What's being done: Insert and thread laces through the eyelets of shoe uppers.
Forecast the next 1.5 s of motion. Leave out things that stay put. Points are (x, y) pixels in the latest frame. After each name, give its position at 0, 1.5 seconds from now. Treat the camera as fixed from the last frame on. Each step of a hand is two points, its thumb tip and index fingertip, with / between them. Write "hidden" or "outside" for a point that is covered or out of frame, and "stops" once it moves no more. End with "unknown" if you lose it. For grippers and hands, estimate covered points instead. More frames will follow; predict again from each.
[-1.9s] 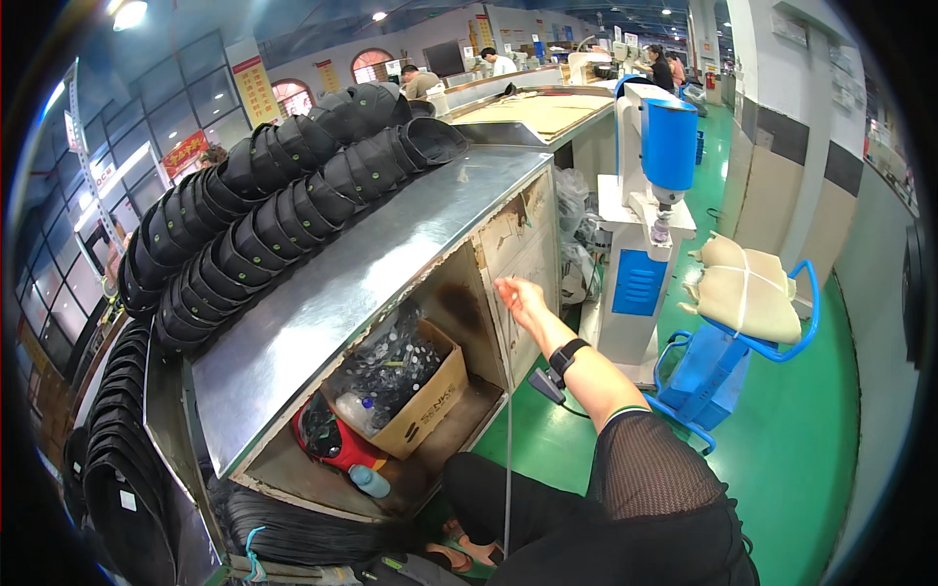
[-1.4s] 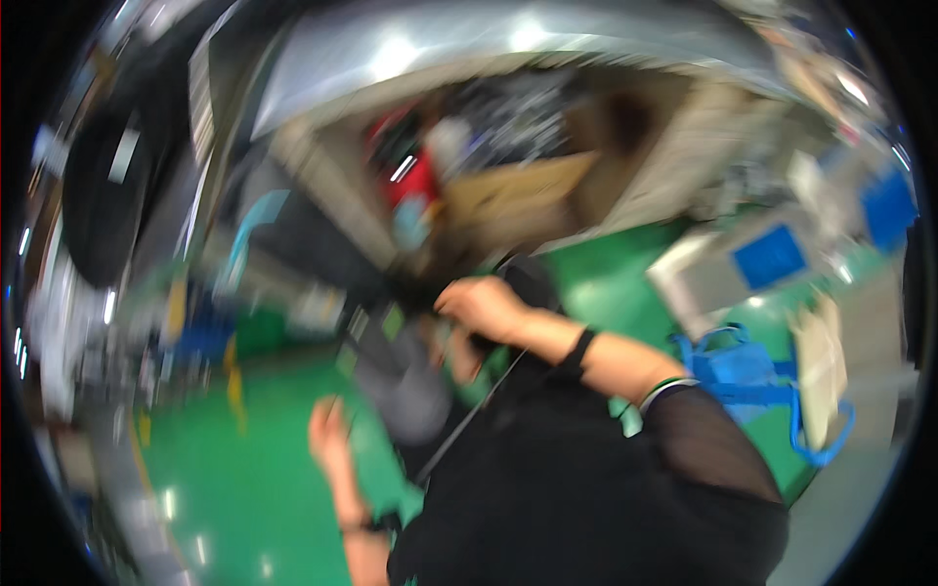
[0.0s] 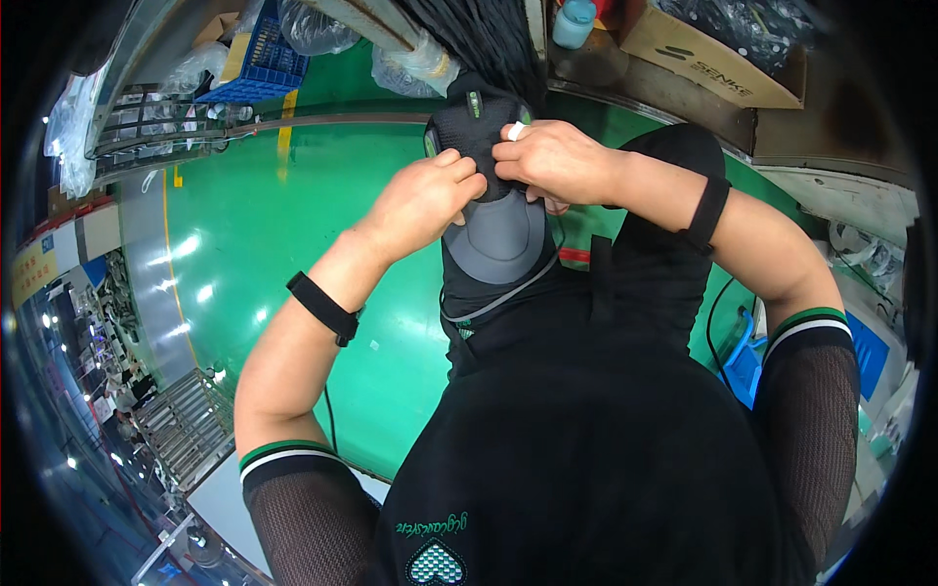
left hand: (461, 218)/(471, 192) (471, 182)/(464, 179)
right hand: (533, 192)/(523, 176) (529, 165)/(531, 163)

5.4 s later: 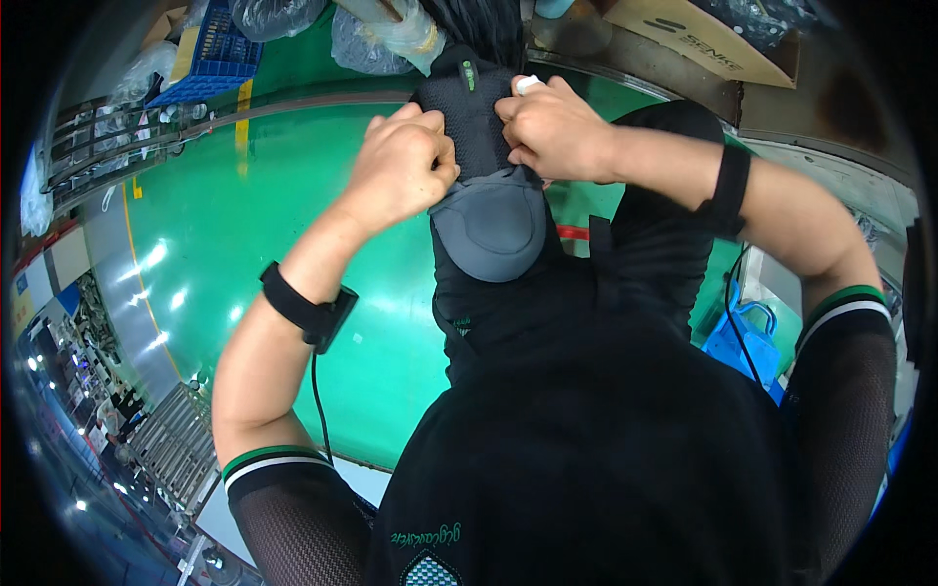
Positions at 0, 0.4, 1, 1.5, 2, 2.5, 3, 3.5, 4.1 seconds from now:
gray and black shoe upper: (482, 176) (477, 178) (477, 178) (477, 178) (483, 173) (483, 173) (486, 167) (491, 161) (515, 162)
gray shoelace: (485, 182) (444, 163) (468, 179) (482, 177) (487, 175) (486, 174) (489, 168) (488, 170) (525, 158)
left hand: (455, 171)/(442, 169) (438, 132)/(445, 127) (210, 302)/(210, 292) (424, 171)/(426, 174) (440, 161)/(434, 180) (449, 155)/(436, 183) (436, 167)/(436, 142) (469, 122)/(467, 115) (475, 138)/(490, 100)
right hand: (516, 157)/(527, 147) (467, 192)/(469, 207) (772, 114)/(764, 105) (537, 147)/(540, 150) (554, 139)/(546, 130) (550, 135)/(544, 124) (535, 134)/(536, 125) (492, 266)/(503, 257) (520, 233)/(513, 224)

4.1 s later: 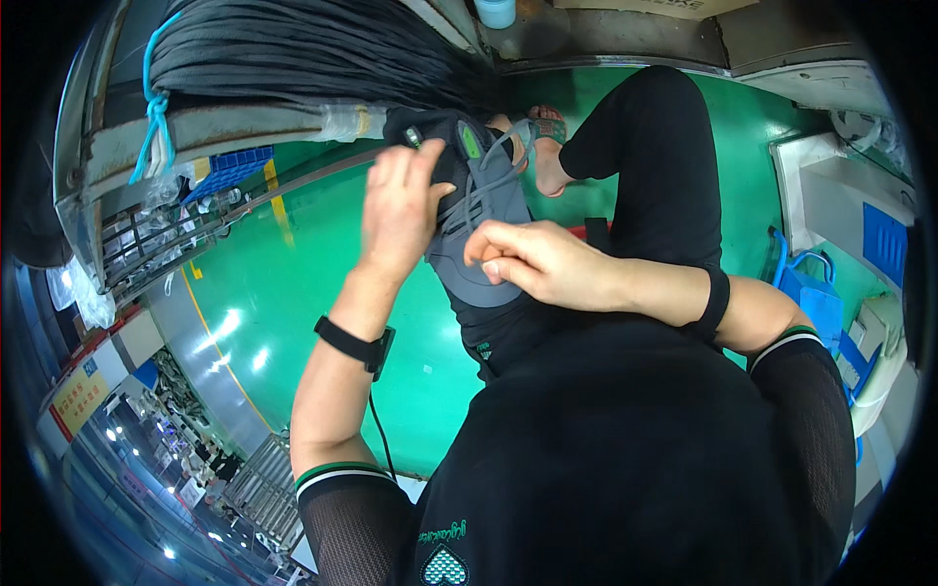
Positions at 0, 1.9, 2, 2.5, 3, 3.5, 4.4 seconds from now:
gray and black shoe upper: (472, 202) (455, 221) (454, 223) (445, 221) (445, 221) (446, 220) (453, 209)
gray shoelace: (478, 196) (465, 216) (464, 217) (452, 215) (458, 202) (457, 209) (467, 200)
left hand: (442, 187)/(436, 152) (436, 218)/(425, 210) (437, 218)/(424, 211) (362, 191)/(371, 177) (316, 271)/(312, 266) (435, 241)/(440, 225) (262, 296)/(265, 285)
right hand: (491, 265)/(485, 258) (457, 177)/(454, 162) (456, 178)/(451, 162) (478, 97)/(459, 101) (653, 48)/(636, 43) (486, 182)/(482, 174) (478, 171)/(499, 162)

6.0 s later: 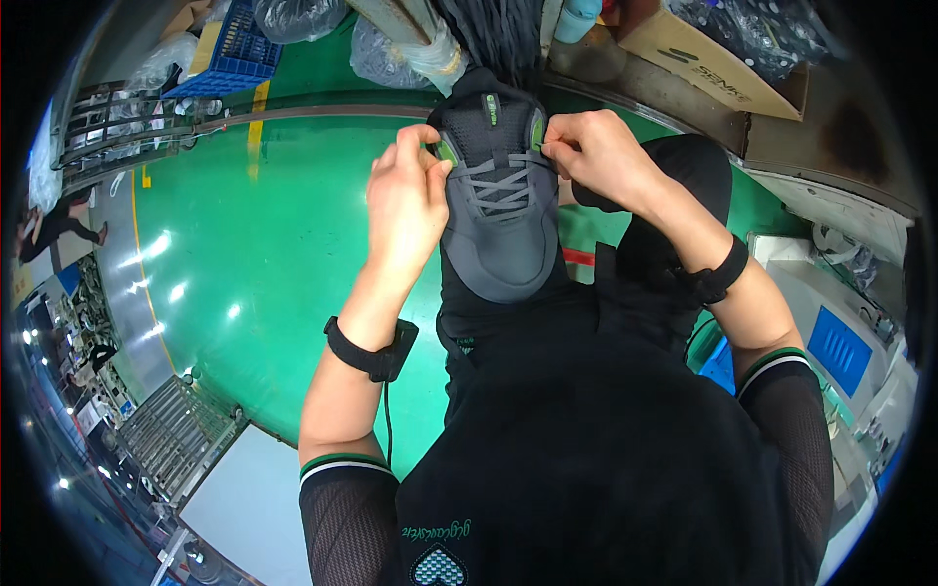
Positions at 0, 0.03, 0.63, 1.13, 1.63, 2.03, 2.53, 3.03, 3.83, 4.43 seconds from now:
gray shoelace: (498, 188) (498, 188) (499, 178) (502, 181) (498, 180) (504, 177) (505, 182) (481, 168) (498, 168) (502, 171)
left hand: (441, 162)/(438, 140) (439, 164)/(435, 141) (436, 148)/(435, 119) (462, 150)/(469, 129) (445, 165)/(442, 137) (453, 160)/(455, 143) (467, 150)/(451, 152) (462, 44)/(474, 53) (300, 176)/(307, 166) (434, 133)/(434, 142)
right hand: (552, 145)/(555, 149) (550, 144)/(554, 148) (553, 129)/(540, 103) (549, 139)/(532, 116) (557, 146)/(544, 118) (553, 137)/(547, 121) (541, 136)/(548, 136) (506, 200)/(517, 202) (619, 124)/(606, 109) (554, 123)/(555, 124)

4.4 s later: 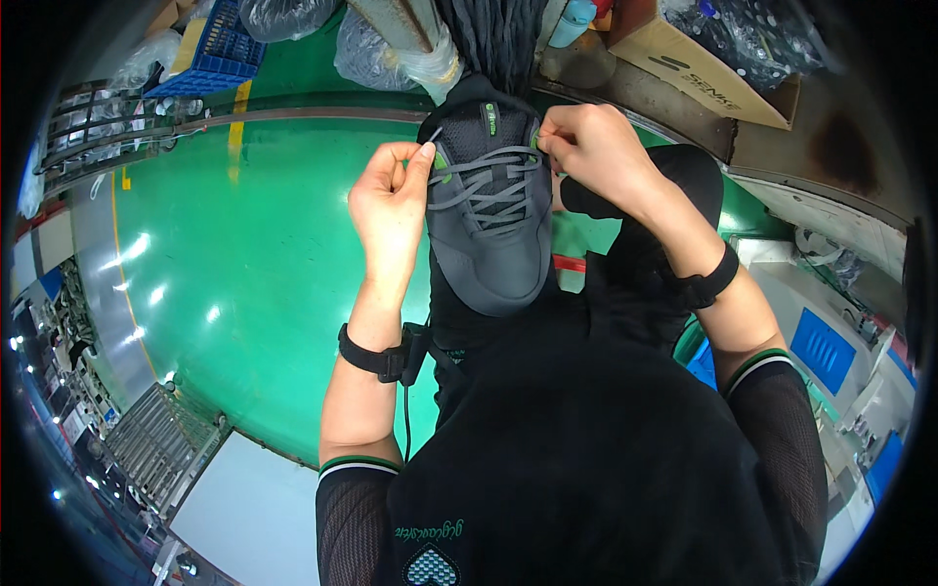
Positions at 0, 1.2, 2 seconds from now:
left hand: (425, 150)/(424, 158) (437, 157)/(440, 133) (450, 113)/(445, 128)
right hand: (548, 140)/(549, 141) (539, 145)/(530, 129) (528, 97)/(530, 75)

